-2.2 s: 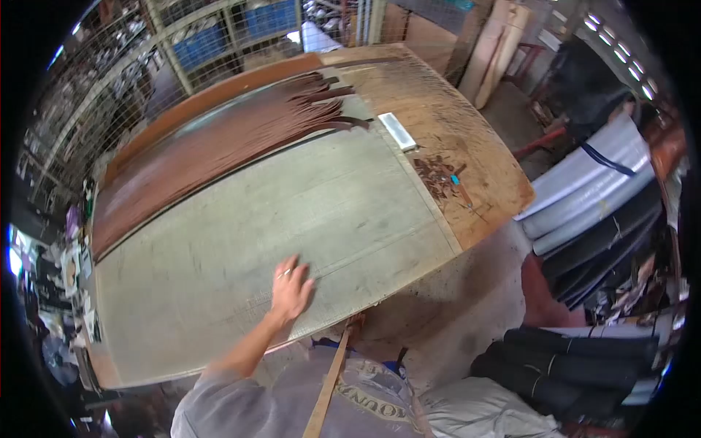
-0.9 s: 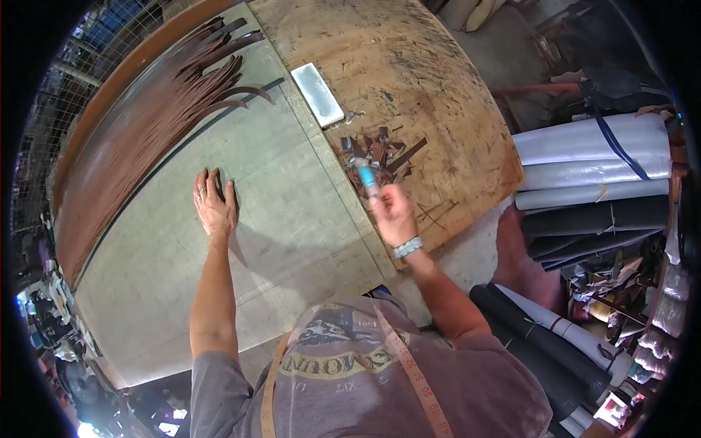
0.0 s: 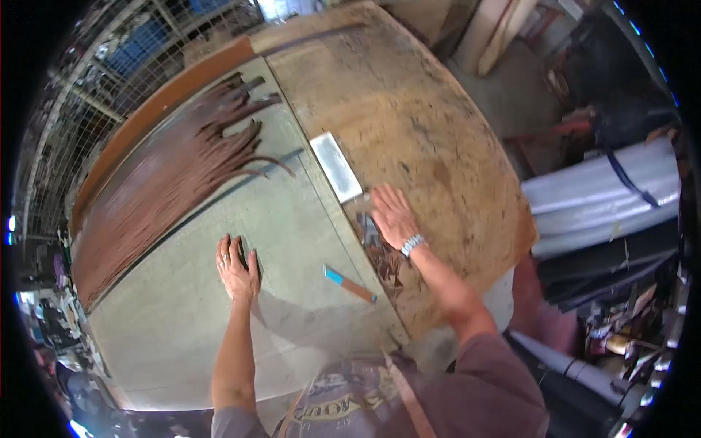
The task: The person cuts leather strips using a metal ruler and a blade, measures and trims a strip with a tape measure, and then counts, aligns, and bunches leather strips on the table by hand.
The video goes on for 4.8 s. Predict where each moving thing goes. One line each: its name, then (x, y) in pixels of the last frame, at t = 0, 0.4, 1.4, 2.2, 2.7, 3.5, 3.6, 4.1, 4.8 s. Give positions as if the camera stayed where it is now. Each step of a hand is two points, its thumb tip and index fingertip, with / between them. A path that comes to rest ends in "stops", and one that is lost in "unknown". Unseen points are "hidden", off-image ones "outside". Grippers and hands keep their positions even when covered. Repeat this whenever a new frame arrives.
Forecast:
long wide gray-brown leather strap: (290, 44) (290, 44) (290, 44) (290, 44) (290, 44) (235, 38) (232, 37) (224, 44) (222, 73)
left hand: (252, 253)/(237, 238) (253, 253)/(238, 239) (482, 267)/(479, 244) (464, 245)/(443, 234) (432, 78)/(417, 81) (398, 54)/(382, 57) (382, 51)/(368, 57) (362, 53)/(349, 59) (360, 55)/(347, 60)
right hand: (378, 211)/(380, 188) (378, 236)/(378, 212) (556, 246)/(538, 240) (546, 149)/(537, 154) (462, 43)/(454, 45) (350, 31)/(343, 26) (350, 30)/(344, 25) (333, 29)/(333, 27) (263, 57)/(252, 55)

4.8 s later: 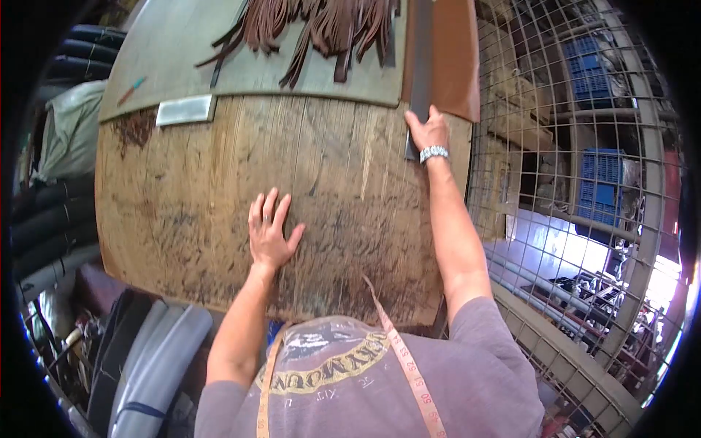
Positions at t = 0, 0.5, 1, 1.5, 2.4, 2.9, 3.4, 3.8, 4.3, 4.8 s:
long wide gray-brown leather strap: (422, 60) (420, 68) (421, 68) (422, 67) (441, 7) (461, 22) (466, 14) (463, 16) (473, 2) (444, 0)
right hand: (406, 114)/(428, 109) (408, 123)/(430, 114) (409, 124)/(428, 116) (410, 123)/(433, 120) (420, 124)/(433, 124) (429, 151)/(444, 150) (445, 126)/(461, 121) (444, 128)/(457, 124) (469, 100)/(479, 99) (435, 82)/(449, 83)

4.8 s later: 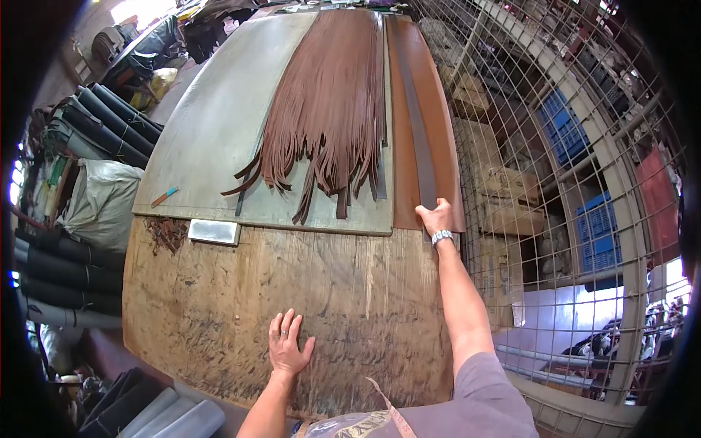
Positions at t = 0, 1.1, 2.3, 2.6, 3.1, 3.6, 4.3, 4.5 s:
long wide gray-brown leather strap: (417, 126) (399, 149) (146, 208) hidden hidden hidden hidden hidden
tan tape measure: (396, 417) (396, 417) (396, 417) (396, 417) (396, 417) (396, 417) (396, 417) (184, 109)
left hand: (311, 340)/(299, 317) (308, 341)/(293, 320) (162, 432)/outside (130, 386)/(137, 392) (85, 277)/(87, 282) (111, 231)/(113, 233) (134, 85)/(136, 88) (160, 72)/(164, 77)
right hand: (420, 205)/(433, 203) (398, 207)/(412, 196) (162, 280)/(180, 280) (152, 247)/(167, 250) (144, 269)/(155, 283) (143, 275)/(150, 290) (126, 194)/(129, 203) (126, 168)/(128, 176)

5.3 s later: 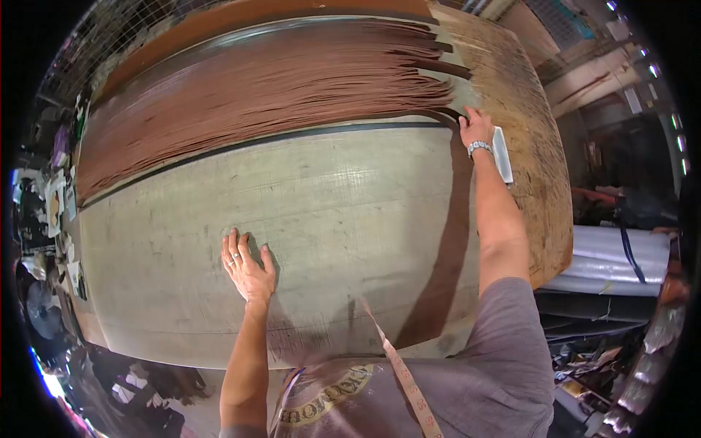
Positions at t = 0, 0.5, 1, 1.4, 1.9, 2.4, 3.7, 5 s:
glossy dark brown leather strip: (296, 125) (244, 127) (213, 165) (191, 294) (239, 327) (249, 307) (260, 264) (260, 232)
tan tape measure: (407, 383) (407, 383) (407, 383) (407, 383) (407, 383) (407, 383) outside (234, 435)
left hand: (263, 248)/(245, 234) (262, 249)/(243, 235) (262, 245)/(262, 228) (136, 242)/(143, 236) (79, 293)/(82, 294) (97, 290)/(100, 291) outside (234, 432)/(216, 417)
right hand: (464, 116)/(467, 109) (439, 114)/(446, 112) (541, 237)/(537, 243) (540, 429)/(539, 431) (470, 303)/(475, 301) (412, 287)/(429, 268) (441, 272)/(460, 265) outside/(237, 420)

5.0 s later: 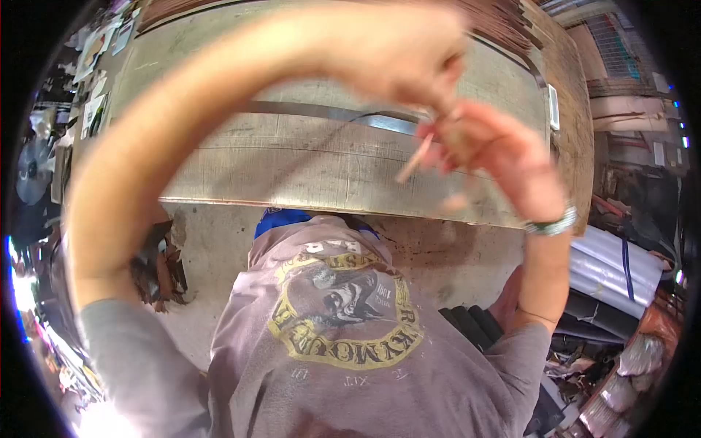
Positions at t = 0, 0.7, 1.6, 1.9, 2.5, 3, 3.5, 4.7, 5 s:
glossy dark brown leather strip: (323, 112) (323, 112) (323, 112) (323, 112) (323, 112) (323, 112) (323, 112) (490, 143) (489, 144)
tan tape measure: (425, 142) (218, 117) (184, 118) (190, 112) (355, 125) (390, 128) (397, 125) (522, 154) (519, 154)
left hand: (441, 123)/(403, 108) (125, 134)/(126, 137) (114, 122)/(108, 123) (113, 129)/(110, 129) (115, 124)/(113, 123) (117, 130)/(110, 131) (118, 127)/(109, 127) (529, 166)/(525, 164) (529, 166)/(524, 163)
right hand: (533, 135)/(447, 111) (384, 118)/(392, 129) (331, 116)/(338, 123) (324, 110)/(335, 113) (501, 164)/(505, 168) (535, 183)/(537, 183) (534, 180)/(538, 182) (547, 172)/(550, 173) (543, 175)/(547, 174)

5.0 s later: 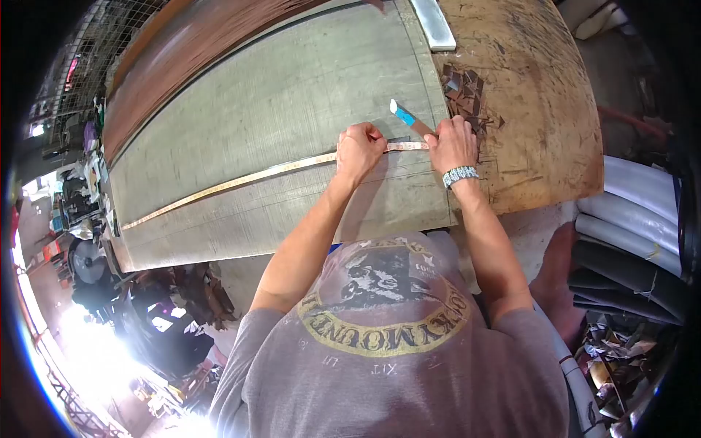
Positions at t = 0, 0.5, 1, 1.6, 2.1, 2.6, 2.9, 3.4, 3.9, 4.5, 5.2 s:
knife with blue-taped handle: (412, 122) (416, 100) (420, 83) (401, 166) (393, 167) (388, 165) (388, 168) (393, 171) (470, 119) (401, 90) (401, 90)
glossy dark brown leather strip: (263, 170) (269, 168) (269, 168) (263, 178) (263, 175) (271, 172) (276, 172) (280, 170) (262, 176) (241, 177) (241, 177)
tan tape measure: (274, 171) (276, 172) (273, 173) (193, 217) (219, 196) (219, 196) (219, 196) (219, 196) (219, 196) (182, 223) (145, 257)
left hand: (382, 141)/(378, 139) (380, 142)/(375, 138) (378, 163)/(377, 154) (279, 210)/(273, 207) (374, 153)/(373, 140) (375, 149)/(375, 142) (377, 151)/(376, 143) (377, 151)/(376, 141) (378, 165)/(374, 146) (312, 154)/(312, 135) (160, 243)/(170, 244)
right hand: (429, 137)/(441, 131) (432, 105)/(421, 98) (405, 74)/(416, 80) (398, 159)/(397, 152) (389, 164)/(390, 153) (385, 161)/(387, 153) (387, 165)/(387, 155) (394, 167)/(396, 166) (462, 111)/(464, 98) (340, 167)/(332, 157) (373, 298)/(364, 250)

